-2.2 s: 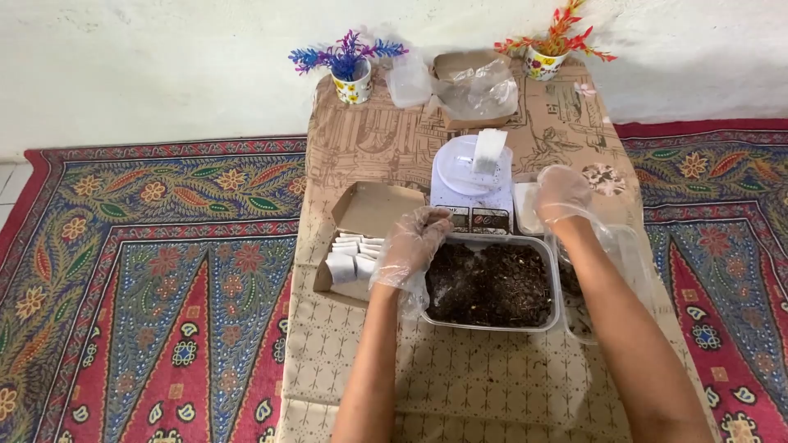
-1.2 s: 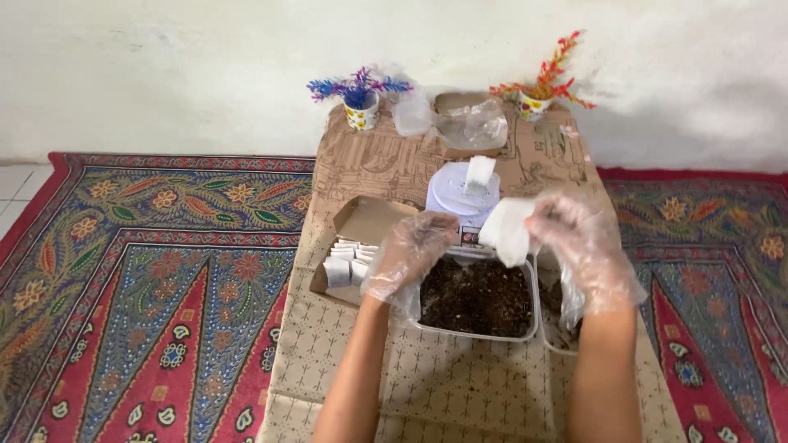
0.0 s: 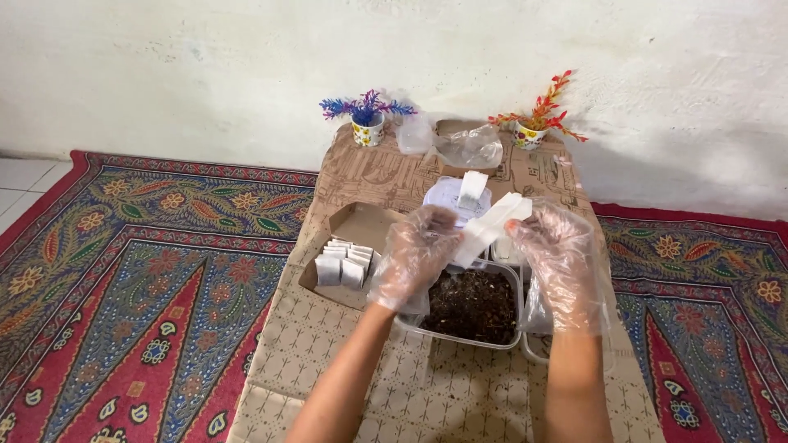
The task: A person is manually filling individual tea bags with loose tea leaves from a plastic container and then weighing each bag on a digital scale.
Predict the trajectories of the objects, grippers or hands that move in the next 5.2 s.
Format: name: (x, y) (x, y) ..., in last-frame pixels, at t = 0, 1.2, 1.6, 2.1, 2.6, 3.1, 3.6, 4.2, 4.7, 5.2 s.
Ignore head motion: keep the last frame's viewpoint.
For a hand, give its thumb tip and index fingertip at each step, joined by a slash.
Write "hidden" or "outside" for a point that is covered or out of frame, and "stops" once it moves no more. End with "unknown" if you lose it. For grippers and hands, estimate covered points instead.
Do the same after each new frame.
white paper tea bag: (489, 229) (488, 213) (481, 210) (476, 245) (480, 255) (470, 258) (439, 229) (455, 237) (464, 242) (447, 239)
white paper tea bag: hidden hidden hidden hidden hidden hidden (530, 234) (506, 234) stops
left hand: (470, 227)/(459, 218) (486, 227)/(483, 216) (478, 213)/(475, 222) (475, 227)/(467, 242) (479, 231)/(480, 227) (476, 224)/(477, 233) (426, 216)/(427, 218) (452, 221)/(451, 207) (462, 227)/(457, 206) (428, 200)/(418, 188)
right hand: (493, 224)/(505, 217) (484, 227)/(484, 221) (480, 233)/(482, 219) (480, 240)/(492, 211) (482, 239)/(480, 222) (472, 247)/(478, 241) (578, 208)/(563, 216) (518, 239)/(516, 246) (488, 249)/(481, 224) (470, 280)/(475, 279)

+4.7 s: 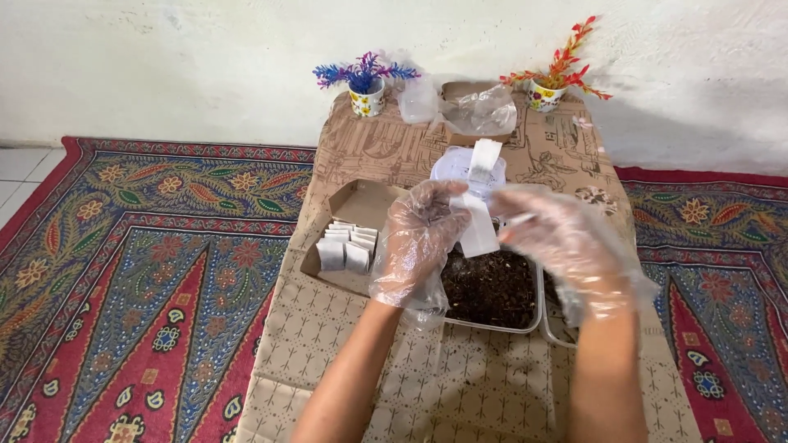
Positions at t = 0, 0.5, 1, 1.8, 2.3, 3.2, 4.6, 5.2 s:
white paper tea bag: (475, 225) (455, 220) (463, 215) (484, 228) (494, 234) (480, 206) stops
left hand: (473, 208)/(466, 184) (433, 178)/(420, 164) (464, 195)/(450, 176) (487, 211)/(473, 205) (485, 227)/(477, 208) (465, 205)/(460, 193) (469, 194)/(464, 194) (458, 207)/(474, 205)
right hand: (502, 232)/(493, 202) (482, 264)/(487, 262) (479, 239)/(474, 209) (495, 198)/(491, 199) (471, 208)/(487, 199) (476, 217)/(483, 201) (492, 221)/(492, 202) (479, 230)/(486, 217)

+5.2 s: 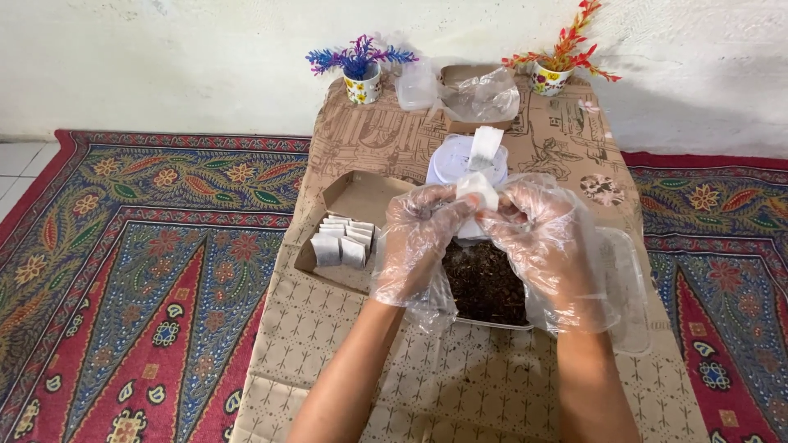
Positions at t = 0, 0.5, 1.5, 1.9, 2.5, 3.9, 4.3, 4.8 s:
white paper tea bag: (475, 201) (490, 231) (482, 189) (487, 190) (484, 199) (473, 231) (474, 236) (476, 228)
left hand: (454, 202)/(472, 200) (488, 214)/(488, 215) (478, 209)/(477, 192) (488, 210)/(483, 201) (478, 212)/(484, 211) (471, 215)/(468, 231) (466, 227)/(475, 216) (456, 210)/(470, 199)
right hand: (477, 227)/(485, 212) (490, 217)/(495, 203) (501, 208)/(490, 187) (496, 208)/(495, 195) (495, 212)/(495, 200) (489, 231)/(485, 205) (494, 216)/(504, 239) (480, 227)/(492, 225)

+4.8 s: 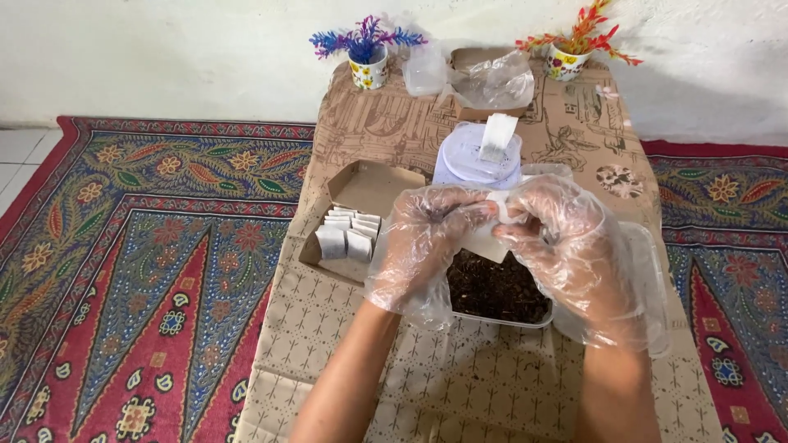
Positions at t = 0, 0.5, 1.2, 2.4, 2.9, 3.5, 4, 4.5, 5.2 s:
white paper tea bag: (491, 228) (501, 219) (509, 194) (503, 201) (495, 189) (459, 163) (451, 161) stops
left hand: (470, 208)/(485, 196) (494, 219)/(501, 202) (483, 213)/(491, 198) (482, 218)/(499, 205) (465, 195)/(474, 180) (427, 172)/(437, 162) (428, 176)/(432, 159) (421, 168)/(433, 154) (421, 175)/(433, 157)
right hand: (497, 228)/(508, 224) (504, 210)/(498, 197) (498, 219)/(500, 204) (498, 219)/(506, 201) (540, 206)/(530, 202) (500, 271)/(454, 267) (459, 259)/(441, 231) (505, 237)/(478, 231) (449, 248)/(435, 247)

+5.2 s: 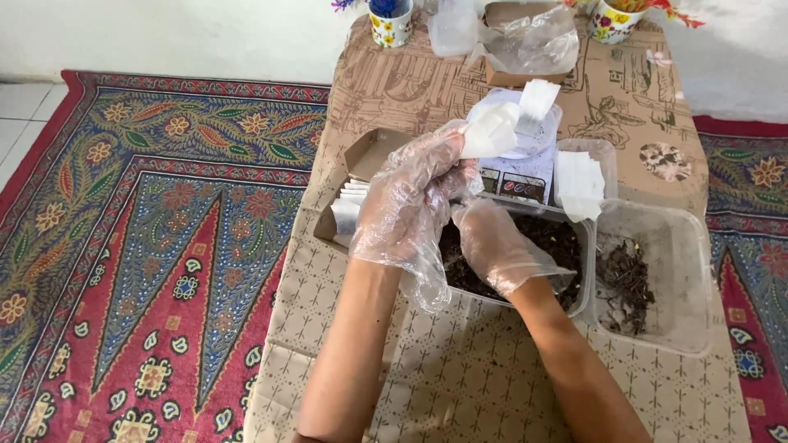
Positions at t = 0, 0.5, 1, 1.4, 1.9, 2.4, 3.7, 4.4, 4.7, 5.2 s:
white paper tea bag: (489, 132) (487, 132) (494, 130) (495, 132) (491, 132) (487, 128) (514, 198) (522, 207) (522, 209) (528, 210)
pinch of dark tea leaves: hidden hidden hidden hidden hidden hidden (564, 202) (556, 216) stops
left hand: (457, 148)/(468, 127) (452, 144)/(454, 126) (460, 143)/(474, 124) (461, 147)/(471, 127) (451, 144)/(469, 127) (457, 148)/(464, 127) (494, 189)/(499, 187) (505, 197)/(510, 194) (507, 200)/(512, 195) (512, 200)/(512, 200)
right hand: (472, 226)/(456, 224) (491, 218)/(489, 240) (472, 225)/(485, 241) (500, 227)/(473, 259) (433, 238)/(423, 222) (445, 255)/(461, 227) (552, 205)/(545, 190) (584, 218)/(548, 202) (590, 215)/(552, 202) (579, 199)/(571, 214)

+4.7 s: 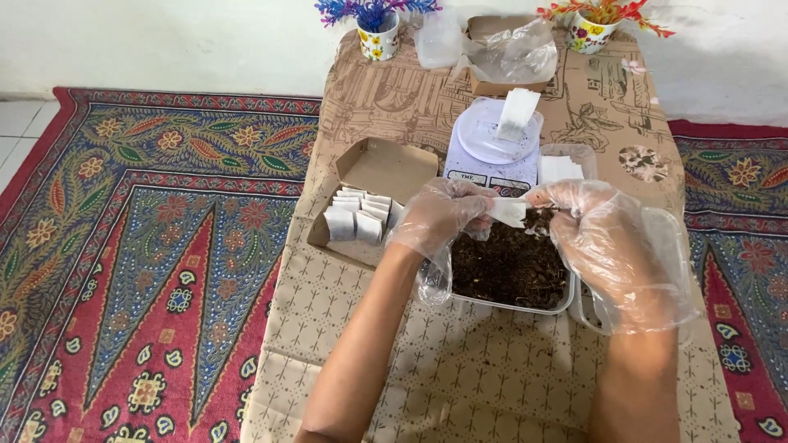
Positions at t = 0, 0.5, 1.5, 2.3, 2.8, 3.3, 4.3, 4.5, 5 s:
white paper tea bag: (507, 210) (512, 211) (488, 158) (489, 169) (515, 200) (514, 200) (512, 180) (514, 169) (517, 174)
left hand: (492, 202)/(497, 198) (497, 202)/(497, 202) (460, 168)/(469, 167) (469, 177)/(479, 172) (499, 192)/(498, 195) (497, 194)/(483, 179) (491, 181)/(493, 176) (486, 177)/(493, 172) (491, 176)/(498, 169)
right hand: (570, 214)/(535, 202) (559, 199)/(552, 213) (516, 242)/(498, 235) (511, 215)/(507, 205) (567, 196)/(539, 182) (541, 199)/(541, 201) (560, 213)/(548, 204) (536, 230)/(531, 212) (522, 216)/(529, 163)

